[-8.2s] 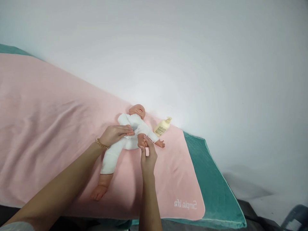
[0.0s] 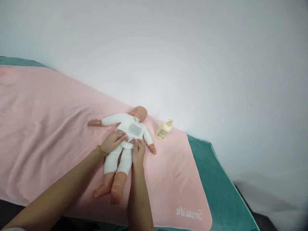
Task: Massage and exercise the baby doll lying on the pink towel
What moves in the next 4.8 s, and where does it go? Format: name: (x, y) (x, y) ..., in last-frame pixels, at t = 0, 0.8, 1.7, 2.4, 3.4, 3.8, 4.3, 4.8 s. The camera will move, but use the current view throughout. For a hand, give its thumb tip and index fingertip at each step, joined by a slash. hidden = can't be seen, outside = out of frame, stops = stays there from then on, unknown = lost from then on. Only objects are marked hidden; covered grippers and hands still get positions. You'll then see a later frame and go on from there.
left hand: (127, 136)/(127, 141) (128, 136)/(129, 138) (133, 123)/(131, 129) (134, 122)/(135, 124) (133, 124)/(133, 124) (132, 123)/(134, 123) (125, 134)/(126, 140) (129, 139)/(125, 145)
right hand: (137, 140)/(130, 141) (138, 140)/(131, 140) (146, 127)/(139, 129) (140, 126)/(136, 126) (136, 126)/(135, 123) (139, 126)/(137, 123) (139, 139)/(131, 141) (135, 139)/(129, 140)

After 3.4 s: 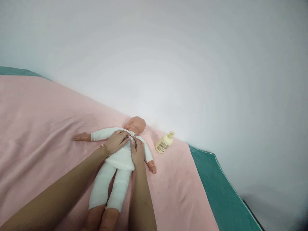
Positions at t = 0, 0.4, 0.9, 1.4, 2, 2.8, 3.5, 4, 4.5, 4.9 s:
left hand: (130, 138)/(129, 138) (129, 138)/(131, 136) (119, 153)/(120, 160) (124, 158)/(119, 165) (124, 156)/(122, 161) (120, 150)/(123, 151) (125, 129)/(127, 136) (131, 132)/(129, 139) (129, 133)/(129, 136) (128, 133)/(129, 135)
right hand: (133, 140)/(132, 136) (137, 141)/(135, 137) (136, 157)/(127, 159) (132, 157)/(124, 159) (133, 156)/(125, 157) (136, 156)/(130, 154) (138, 144)/(138, 142) (135, 136)/(132, 143) (135, 138)/(131, 139) (135, 139)/(133, 135)

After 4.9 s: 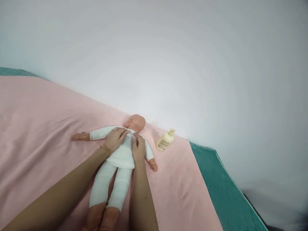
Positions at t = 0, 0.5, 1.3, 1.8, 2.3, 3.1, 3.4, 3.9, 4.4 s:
left hand: (128, 132)/(129, 133) (127, 131)/(128, 131) (124, 150)/(121, 157) (123, 148)/(123, 154) (125, 148)/(123, 154) (122, 145)/(124, 149) (122, 144)/(124, 149) (127, 129)/(128, 133) (129, 132)/(129, 135)
right hand: (135, 137)/(133, 133) (136, 137)/(133, 134) (132, 157)/(124, 162) (133, 154)/(126, 156) (133, 153)/(126, 155) (136, 152)/(131, 150) (135, 151)/(129, 151) (140, 135)/(135, 137) (136, 137)/(131, 138)

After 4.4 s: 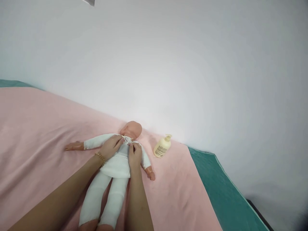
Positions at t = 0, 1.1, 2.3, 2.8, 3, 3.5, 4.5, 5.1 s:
left hand: (124, 138)/(125, 142) (124, 140)/(125, 141) (122, 160)/(115, 169) (121, 157)/(115, 166) (121, 157)/(115, 166) (121, 156)/(117, 164) (124, 135)/(125, 140) (124, 138)/(124, 142)
right hand: (132, 143)/(127, 145) (129, 143)/(127, 140) (125, 165)/(117, 172) (128, 161)/(120, 166) (127, 161)/(120, 166) (130, 159)/(122, 163) (137, 140)/(130, 144) (131, 142)/(128, 142)

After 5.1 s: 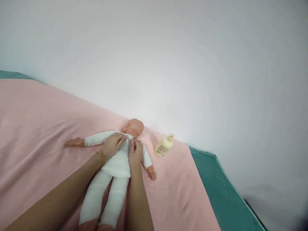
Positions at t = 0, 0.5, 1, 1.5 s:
left hand: (126, 137)/(126, 141) (126, 137)/(126, 141) (126, 138)/(125, 143) (117, 139)/(120, 144)
right hand: (133, 141)/(129, 141) (132, 141)/(128, 140) (131, 142)/(128, 140) (142, 148)/(136, 145)

